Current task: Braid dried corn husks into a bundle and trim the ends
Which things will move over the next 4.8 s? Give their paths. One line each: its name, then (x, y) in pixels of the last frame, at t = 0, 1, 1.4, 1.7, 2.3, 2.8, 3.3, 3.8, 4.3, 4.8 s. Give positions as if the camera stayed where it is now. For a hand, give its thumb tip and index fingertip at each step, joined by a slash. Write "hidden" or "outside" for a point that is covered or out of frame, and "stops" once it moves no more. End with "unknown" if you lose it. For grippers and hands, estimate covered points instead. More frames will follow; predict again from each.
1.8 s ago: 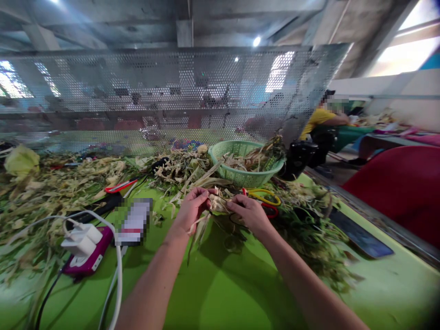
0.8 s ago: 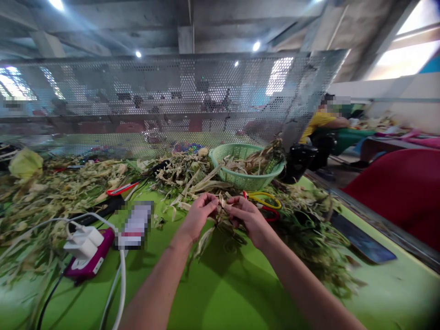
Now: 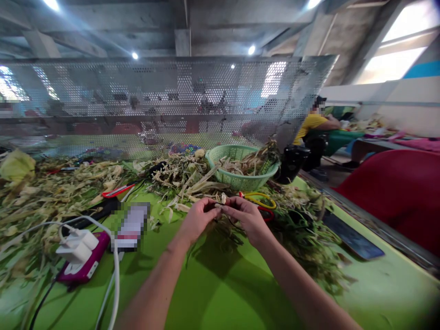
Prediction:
dried corn husk bundle: (221, 209) (219, 210) (219, 214) (220, 213) (218, 210) (219, 210) (217, 207) (211, 204) (208, 202) (206, 202)
red and yellow scissors: (253, 200) (253, 200) (253, 200) (253, 200) (253, 200) (253, 200) (246, 203) (254, 202) (261, 202) (268, 206)
left hand: (224, 210)/(221, 206) (218, 207)/(220, 206) (218, 215)/(222, 212) (219, 212)/(221, 212) (215, 205)/(216, 205) (217, 206)/(218, 205) (213, 204)/(213, 204) (208, 200)/(209, 200) (205, 198)/(205, 199) (203, 197)/(203, 199)
right hand: (223, 206)/(226, 206) (223, 208)/(222, 202) (221, 210)/(215, 205) (223, 208)/(221, 206) (222, 207)/(224, 206) (221, 210)/(223, 210) (248, 204)/(249, 202) unknown

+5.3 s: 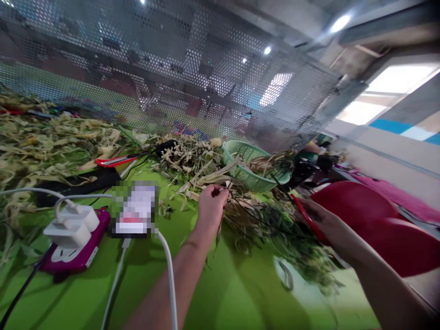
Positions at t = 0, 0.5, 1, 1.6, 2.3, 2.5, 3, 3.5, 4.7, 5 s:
dried corn husk bundle: (230, 197) (230, 197) (231, 196) (234, 196) (236, 198) stops
red and yellow scissors: (300, 207) (317, 204) (291, 235) (274, 234) (270, 229) (271, 228) (271, 225) (268, 223) (276, 215) (266, 212)
left hand: (229, 190)/(226, 192) (228, 190)/(226, 191) (230, 190)/(227, 190) (233, 190)/(231, 191) (235, 195)/(234, 194) (234, 194)/(233, 195) (233, 198)/(235, 195) (234, 199)/(235, 198) (235, 194)/(232, 193) (235, 194)/(232, 192)
right hand: (294, 214)/(291, 200) (307, 214)/(308, 194) (290, 246)/(279, 222) (267, 239)/(259, 221) (267, 234)/(263, 217) (271, 234)/(266, 217) (275, 234)/(266, 214) (268, 230)/(261, 213) (273, 221)/(269, 207) (272, 215)/(265, 204)

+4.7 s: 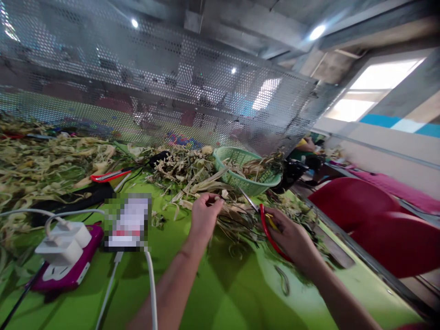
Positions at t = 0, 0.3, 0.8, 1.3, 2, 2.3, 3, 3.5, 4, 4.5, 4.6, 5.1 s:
dried corn husk bundle: (225, 204) (225, 205) (229, 208) (235, 208) (239, 209) (232, 206) (226, 211) (212, 203) (223, 205) (221, 202) (223, 202) (225, 202)
red and yellow scissors: (265, 217) (259, 215) (290, 224) stops
left hand: (223, 200)/(222, 199) (223, 200)/(222, 197) (229, 204)/(227, 198) (233, 204)/(230, 204) (241, 210)/(234, 212) (233, 203)/(226, 202) (225, 201)/(220, 199) (200, 184)/(198, 185) (214, 190)/(209, 190) (221, 191)/(218, 188) (223, 193)/(219, 188) (234, 201)/(223, 195)
right hand: (263, 224)/(259, 210) (264, 218)/(258, 207) (228, 201)/(229, 205) (240, 202)/(241, 206) (242, 201)/(241, 205) (239, 204)/(237, 203) (232, 212)/(230, 210) (245, 253)/(240, 258) (238, 217)/(235, 211) (231, 216)/(226, 210) (233, 217)/(227, 211) (231, 218)/(228, 220)

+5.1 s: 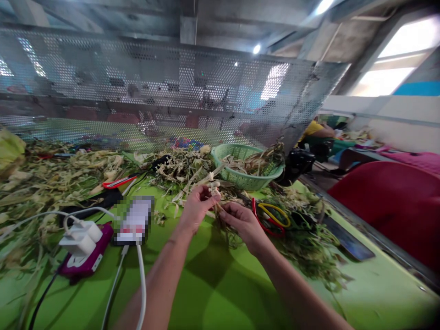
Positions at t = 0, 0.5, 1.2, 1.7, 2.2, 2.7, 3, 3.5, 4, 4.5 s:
dried corn husk bundle: (216, 197) (221, 200) (229, 206) (230, 210) (231, 209) (228, 207) (222, 203) (220, 203) (222, 208) (224, 209)
red and yellow scissors: (266, 213) (266, 213) (266, 213) (266, 213) (266, 213) (262, 209) (272, 207) (273, 221) (252, 229) (253, 228)
left hand: (223, 196)/(215, 191) (223, 202)/(222, 197) (233, 210)/(236, 205) (233, 207)/(230, 205) (229, 204)/(227, 206) (226, 198)/(224, 200) (220, 196)/(220, 198) (217, 195)/(217, 196) (222, 198)/(222, 199) (224, 199)/(223, 201)
right hand: (220, 211)/(220, 214) (226, 207)/(226, 211) (232, 200)/(233, 197) (235, 201)/(234, 205) (245, 198)/(240, 198) (271, 218)/(262, 203) (270, 208)/(266, 196) (272, 222)/(254, 208) (246, 228)/(235, 211) (247, 228)/(235, 212)

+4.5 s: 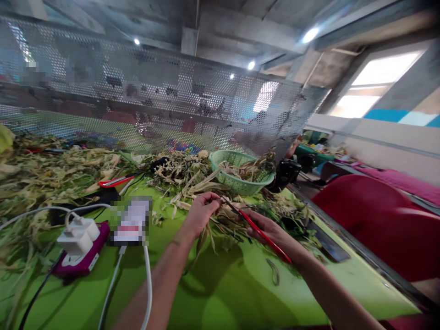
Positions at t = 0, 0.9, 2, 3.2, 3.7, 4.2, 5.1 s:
dried corn husk bundle: (222, 211) (221, 209) (222, 208) (219, 203) (224, 204) (224, 204) (212, 192)
red and yellow scissors: (253, 226) (250, 212) (246, 208) (267, 213) (262, 232) (262, 232) (268, 211)
left hand: (223, 201)/(221, 203) (216, 199)/(219, 197) (222, 203)/(216, 200) (213, 200)/(214, 194) (218, 204)/(218, 197) (226, 208)/(219, 203) (215, 198)/(207, 196)
right hand: (245, 228)/(232, 213) (238, 218)/(234, 206) (236, 218)/(236, 203) (260, 215)/(262, 204) (240, 207)/(237, 206) (227, 209)/(228, 213) (266, 214)/(263, 204)

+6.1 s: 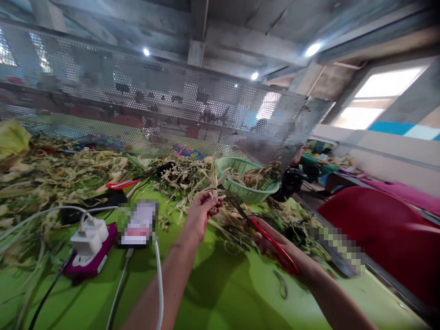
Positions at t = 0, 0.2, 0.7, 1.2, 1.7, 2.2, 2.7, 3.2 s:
dried corn husk bundle: (215, 190) (216, 190) (217, 191) (217, 192) (217, 192) (217, 192) (222, 199) (224, 207)
red and yellow scissors: (260, 230) (259, 232) (257, 231) (259, 233) (260, 233) (262, 231) (266, 228) (280, 233)
left hand: (220, 199)/(214, 196) (222, 200)/(216, 197) (222, 200)/(217, 198) (222, 202)/(217, 198) (222, 202)/(217, 199) (221, 201)/(217, 198) (222, 204)/(219, 198) (225, 204)/(221, 202)
right hand: (256, 232)/(247, 219) (251, 233)/(241, 221) (249, 235)/(240, 228) (251, 235)/(243, 230) (250, 236)/(243, 231) (252, 235)/(246, 228) (269, 225)/(266, 218) (231, 212)/(229, 210)

